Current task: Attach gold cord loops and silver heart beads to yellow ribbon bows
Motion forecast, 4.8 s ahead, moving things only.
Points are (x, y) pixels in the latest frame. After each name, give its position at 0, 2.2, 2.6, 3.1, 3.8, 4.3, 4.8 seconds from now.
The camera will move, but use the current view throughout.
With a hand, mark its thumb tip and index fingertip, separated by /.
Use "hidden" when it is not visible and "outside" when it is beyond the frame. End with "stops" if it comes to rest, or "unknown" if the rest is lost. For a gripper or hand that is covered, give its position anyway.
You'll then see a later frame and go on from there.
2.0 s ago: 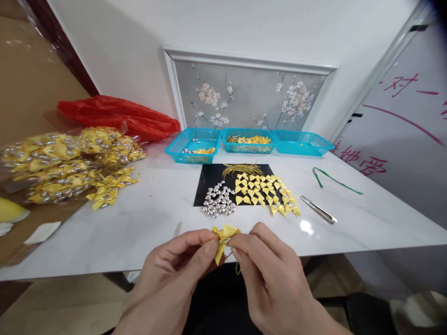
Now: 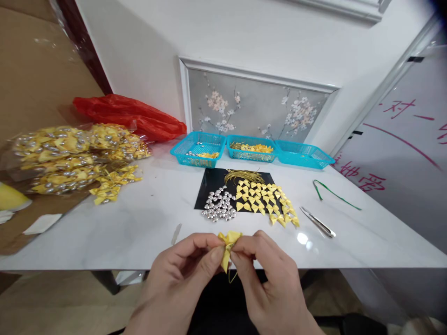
yellow ribbon bow with gold loop and silver bead: (229, 245) (238, 246) (240, 258) (235, 256) (234, 259) (231, 246) (235, 246)
sewing needle with yellow thread: hidden hidden hidden (255, 254) (250, 241) stops
right hand: (241, 251)/(233, 264) (246, 244)/(255, 272) (248, 243)/(252, 270) (257, 251)/(261, 270) (258, 239)/(258, 263) (259, 243)/(254, 228) (244, 241)/(241, 250)

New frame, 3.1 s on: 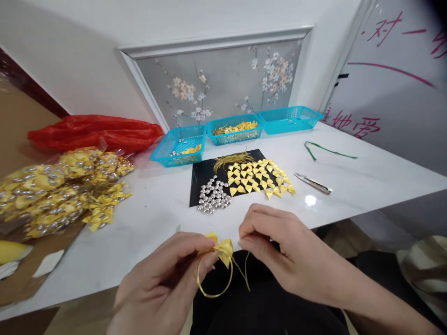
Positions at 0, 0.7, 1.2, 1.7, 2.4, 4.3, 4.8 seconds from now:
yellow ribbon bow with gold loop and silver bead: (221, 249) (222, 252) (215, 241) (216, 242) (215, 252) (207, 257) (208, 254)
sewing needle with yellow thread: (239, 243) (225, 235) (225, 234) (225, 234) (227, 236) hidden (237, 248)
left hand: (212, 251)/(211, 249) (213, 257)/(215, 256) (207, 244)/(201, 237) (207, 246)/(202, 237) (206, 259)/(203, 258) (198, 270)/(195, 262) unknown
right hand: (241, 239)/(246, 257) (235, 229)/(237, 254) (238, 232)/(228, 220) (222, 235)/(220, 245) (222, 237)/(229, 251) (222, 256)/(204, 250) (250, 218)/(229, 200)

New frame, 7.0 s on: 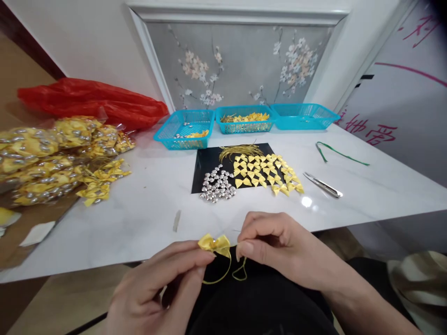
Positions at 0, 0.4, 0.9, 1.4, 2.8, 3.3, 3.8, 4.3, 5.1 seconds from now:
yellow ribbon bow with gold loop and silver bead: (214, 245) (216, 231) (214, 233) (211, 234) (212, 235) (211, 235) (212, 235) (212, 234) (212, 227)
sewing needle with yellow thread: (237, 232) (233, 235) (227, 240) (220, 246) hidden hidden hidden hidden hidden
left hand: (197, 265)/(207, 259) (196, 254)/(208, 246) (215, 249)/(217, 246) (213, 247)/(215, 246) (215, 245)/(220, 250) (213, 249)/(218, 248) (210, 247)/(215, 260) (216, 245)/(223, 241) (212, 246)/(227, 233)
right hand: (233, 250)/(238, 265) (208, 314)/outside outside (234, 241)/(221, 253) (241, 234)/(229, 250) (234, 235)/(226, 251) (226, 242)/(230, 254) (223, 238)/(203, 241) (235, 243)/(211, 244)

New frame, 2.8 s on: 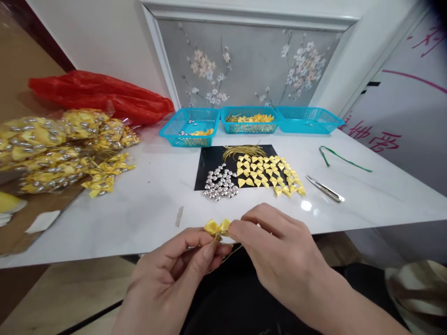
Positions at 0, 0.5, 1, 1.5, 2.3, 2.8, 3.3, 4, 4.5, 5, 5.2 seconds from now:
yellow ribbon bow with gold loop and silver bead: (217, 229) (216, 229) (216, 229) (216, 228) (216, 223) (216, 233) (211, 232) (204, 231) (202, 234) (224, 238) (231, 236)
sewing needle with yellow thread: hidden hidden hidden hidden hidden (294, 158) (304, 169) (347, 173) hidden hidden hidden
left hand: (219, 239)/(224, 244) (217, 243)/(221, 243) (214, 241)/(218, 254) (219, 240)/(227, 237) (215, 241)/(230, 229) (212, 239)/(213, 254) (201, 237)/(200, 255) (207, 230)/(192, 233) (203, 234)/(203, 233) (223, 242)/(223, 232) (227, 245)/(228, 232)
right hand: (246, 229)/(233, 245) (238, 230)/(230, 246) (230, 237)/(233, 249) (227, 233)/(208, 234) (238, 239)/(214, 238) (292, 159)/(298, 166) (304, 164)/(305, 172) (341, 173)/(338, 180) unknown

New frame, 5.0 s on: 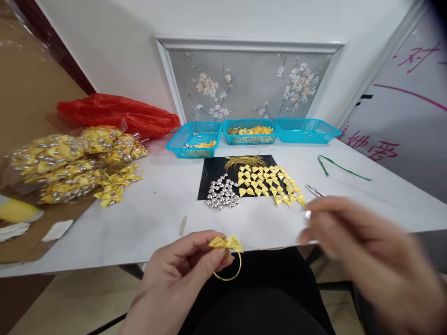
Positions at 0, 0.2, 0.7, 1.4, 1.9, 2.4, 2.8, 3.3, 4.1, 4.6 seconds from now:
yellow ribbon bow with gold loop and silver bead: (226, 245) (233, 242) (230, 237) (222, 244) (228, 247) (232, 247) (226, 240) (239, 217) (242, 224) (225, 227)
metal thread snips: (316, 192) (316, 192) (316, 192) (316, 192) (316, 192) (316, 192) (316, 192) (316, 192) (352, 178) (256, 237)
sewing needle with yellow thread: hidden hidden hidden hidden (248, 239) (251, 231) (254, 226) hidden hidden hidden
left hand: (225, 249)/(225, 239) (229, 251)/(230, 239) (208, 239)/(208, 232) (223, 245)/(221, 249) (220, 246)/(218, 243) (225, 258)/(214, 238) (225, 246)/(222, 249) (239, 220)/(231, 227) (238, 230)/(232, 235) (223, 233)/(222, 238)

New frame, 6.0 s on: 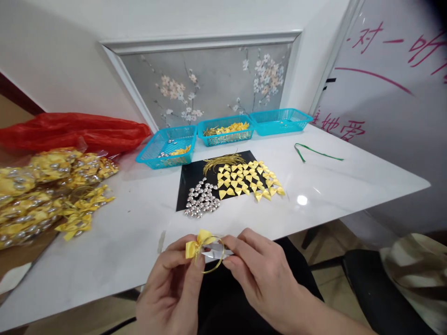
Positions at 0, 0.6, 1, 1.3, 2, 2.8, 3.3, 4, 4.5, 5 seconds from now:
yellow ribbon bow with gold loop and silver bead: (199, 244) (200, 245) (201, 245) (202, 245) (189, 236) (181, 253) (186, 281) (200, 272) (113, 256) hidden
metal thread snips: (219, 251) (218, 251) (217, 252) (217, 252) (305, 180) (302, 195) stops
left hand: (197, 256)/(193, 261) (197, 255)/(196, 262) (199, 259)/(195, 263) (202, 258)/(198, 262) (194, 243)/(183, 250) (184, 260)/(174, 264) unknown
right hand: (226, 256)/(217, 248) (225, 259)/(217, 244) (227, 255)/(215, 247) (226, 252)/(215, 249) (308, 184)/(302, 179) (219, 227)/(217, 233) (172, 276)/(184, 290) (194, 260)/(200, 281) (213, 248)/(211, 246) (213, 253)/(217, 256)

